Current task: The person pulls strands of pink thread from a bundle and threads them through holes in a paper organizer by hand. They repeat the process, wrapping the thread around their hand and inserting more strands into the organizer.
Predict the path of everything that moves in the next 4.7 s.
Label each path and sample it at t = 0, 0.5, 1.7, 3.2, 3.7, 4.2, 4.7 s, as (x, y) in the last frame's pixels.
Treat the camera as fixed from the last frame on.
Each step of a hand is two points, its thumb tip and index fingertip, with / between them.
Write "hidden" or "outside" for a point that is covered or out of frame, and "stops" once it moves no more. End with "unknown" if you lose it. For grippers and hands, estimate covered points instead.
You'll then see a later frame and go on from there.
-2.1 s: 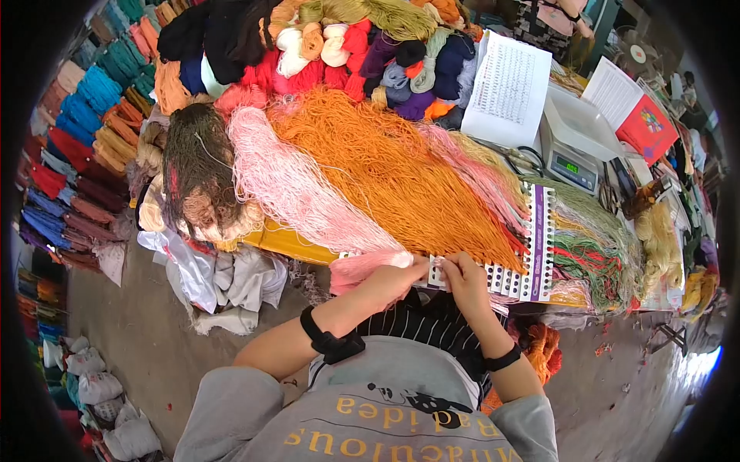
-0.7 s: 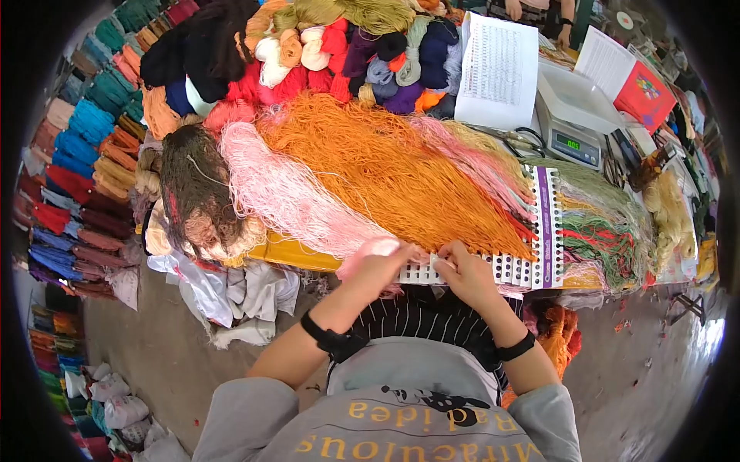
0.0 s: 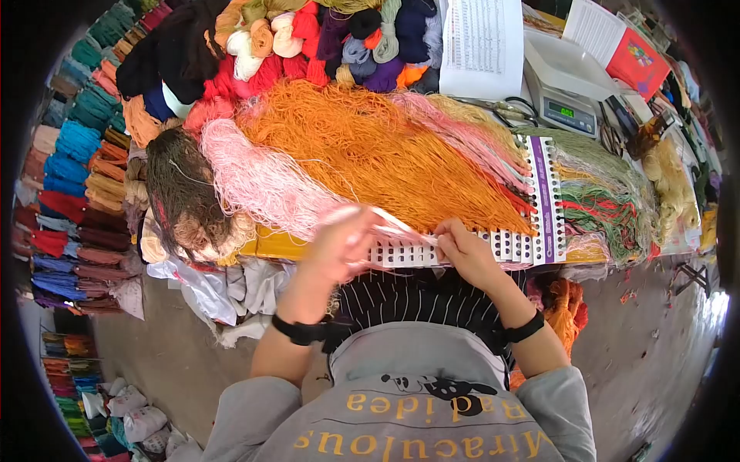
pink thread bundle: (338, 219) (242, 219) (358, 273) (354, 269) (355, 277) (345, 268) (346, 263)
small bunch of pink strands: (395, 225) (324, 193) hidden hidden hidden hidden hidden
small bunch of pink strands: hidden hidden hidden (433, 299) (422, 286) (424, 276) (421, 300)
left hand: (369, 218)/(375, 228) (216, 119)/(227, 124) (404, 258)/(441, 231) (417, 267)/(445, 267) (411, 261)/(452, 248) (378, 240)/(435, 237) (378, 240)/(432, 256)
right hand: (443, 239)/(442, 235) (444, 238)/(443, 235) (407, 285)/(403, 276) (457, 306)/(436, 320) (421, 291)/(419, 285) (448, 281)/(445, 287) (442, 341)/(429, 346)

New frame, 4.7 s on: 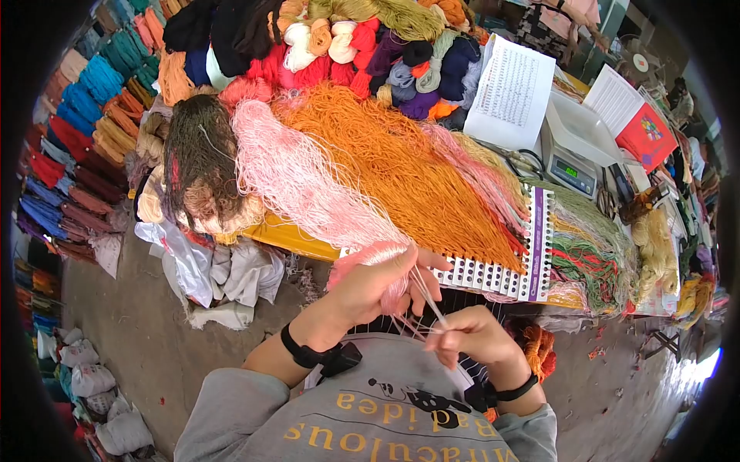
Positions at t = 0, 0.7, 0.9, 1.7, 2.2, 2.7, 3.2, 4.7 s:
pink thread bundle: (370, 256) (376, 270) (379, 262) (377, 257) (371, 249) (374, 250) (380, 264) (323, 270)
small bunch of pink strands: (430, 301) (448, 284) (444, 281) (451, 279) (443, 286) (446, 300) (450, 275) (549, 324)
left hand: (406, 242)/(445, 266) (435, 262)/(466, 267) (424, 248)/(465, 262) (410, 239)/(450, 255) (404, 235)/(441, 249) (411, 237)/(444, 270) (434, 250)/(467, 261) (402, 250)/(421, 250)
right hand: (443, 340)/(428, 345) (440, 293)/(439, 291) (457, 286)/(450, 290) (471, 280)/(462, 288) (471, 285)/(466, 295) (500, 283)/(480, 297) (436, 284)/(433, 278) (513, 275)/(513, 267)

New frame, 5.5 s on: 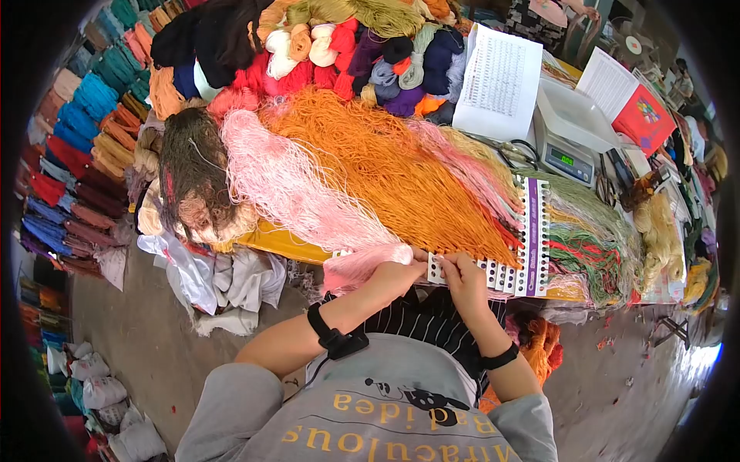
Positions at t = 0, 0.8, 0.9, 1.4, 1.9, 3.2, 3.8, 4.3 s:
pink thread bundle: (364, 262) (364, 257) (356, 254) (364, 235) (201, 247) (339, 271) (338, 261) (340, 262)
small bunch of pink strands: (439, 261) (427, 257) (420, 253) (409, 248) (299, 244) hidden hidden hidden
left hand: (430, 264)/(431, 262) (416, 256)/(418, 258) (409, 248)/(414, 259) (391, 238)/(397, 250) (132, 223)/(123, 206) (384, 265)/(408, 257) (390, 254)/(409, 253) (391, 253)/(414, 254)
right hand: (444, 262)/(445, 262) (439, 265)/(444, 256) (437, 265)/(443, 257) (437, 263)/(444, 257) (441, 264)/(446, 256) (419, 289)/(409, 295) (425, 284)/(418, 297) (429, 284)/(422, 295)

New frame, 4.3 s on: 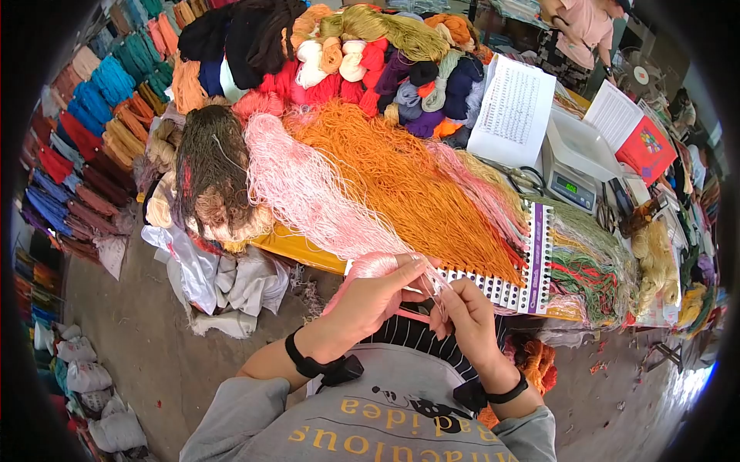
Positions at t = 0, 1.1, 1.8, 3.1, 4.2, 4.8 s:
pink thread bundle: (368, 267) (368, 265) (372, 268) (330, 284) (383, 275) (385, 266)
small bunch of pink strands: (436, 288) (440, 293) (444, 296) (477, 290) (449, 274) (447, 274)
left hand: (417, 261)/(436, 264) (421, 258)/(439, 269) (425, 261)/(439, 274) (307, 223)/(328, 223) (442, 280)/(441, 275) (442, 273)/(441, 281)
right hand: (448, 291)/(440, 302) (456, 298)/(441, 308) (465, 296)/(449, 311) (588, 292)/(578, 285) (455, 276)/(454, 277) (449, 277)/(452, 272)

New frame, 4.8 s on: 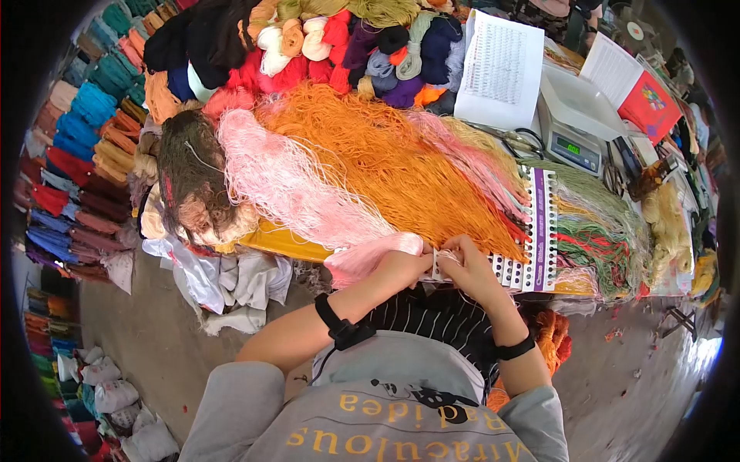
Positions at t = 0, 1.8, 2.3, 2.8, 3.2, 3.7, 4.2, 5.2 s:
pink thread bundle: (370, 254) (255, 197) (364, 272) (378, 270) (371, 257) (365, 258) (368, 256) (373, 262)
small bunch of pink strands: (439, 256) (338, 199) hidden hidden hidden hidden hidden hidden
small bunch of pink strands: hidden hidden hidden (432, 281) (432, 281) (427, 287) (426, 291) (457, 265)
left hand: (433, 257)/(433, 264) (242, 125)/(246, 134) (417, 263)/(442, 263) (425, 254)/(459, 265) (403, 237)/(442, 246) (397, 238)/(438, 253) (399, 241)/(438, 256) (410, 248)/(443, 284)
right hand: (442, 260)/(446, 253) (447, 261)/(445, 258) (419, 287)/(417, 285) (438, 287)/(435, 287) (457, 289)/(452, 298) (459, 290)/(453, 301) (446, 301)/(442, 309) (511, 269)/(492, 284)

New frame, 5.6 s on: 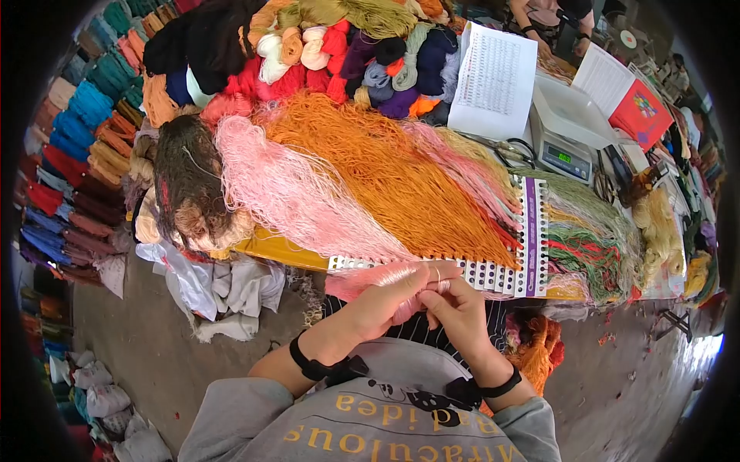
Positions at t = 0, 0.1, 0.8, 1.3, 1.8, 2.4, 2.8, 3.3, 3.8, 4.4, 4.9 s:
pink thread bundle: (372, 278) (374, 276) (373, 263) (342, 289) (227, 262) (360, 272) (372, 264) (377, 258) (364, 254) (377, 258) (304, 243)
small bunch of pink strands: (442, 285) (436, 283) (432, 284) (449, 278) (545, 330) (449, 264) (444, 265) (442, 266) (431, 261) (445, 253) (380, 230)
left hand: (423, 265)/(454, 272) (421, 263)/(454, 271) (400, 245)/(439, 258) (317, 223)/(333, 245) (161, 222)/(171, 207) (423, 260)/(434, 269) (442, 270)/(439, 266) (440, 266)/(440, 272) (421, 252)/(426, 266) (443, 266)/(439, 275) (290, 182)/(297, 187)
right hand: (425, 296)/(423, 292) (428, 295)/(426, 291) (445, 296)/(437, 292) (537, 280)/(528, 277) (661, 341)/(659, 339) (453, 265)/(454, 266) (454, 265)/(455, 266) (447, 267)/(450, 264) (448, 267)/(453, 259) (457, 266)/(457, 260) (455, 262)/(453, 259)

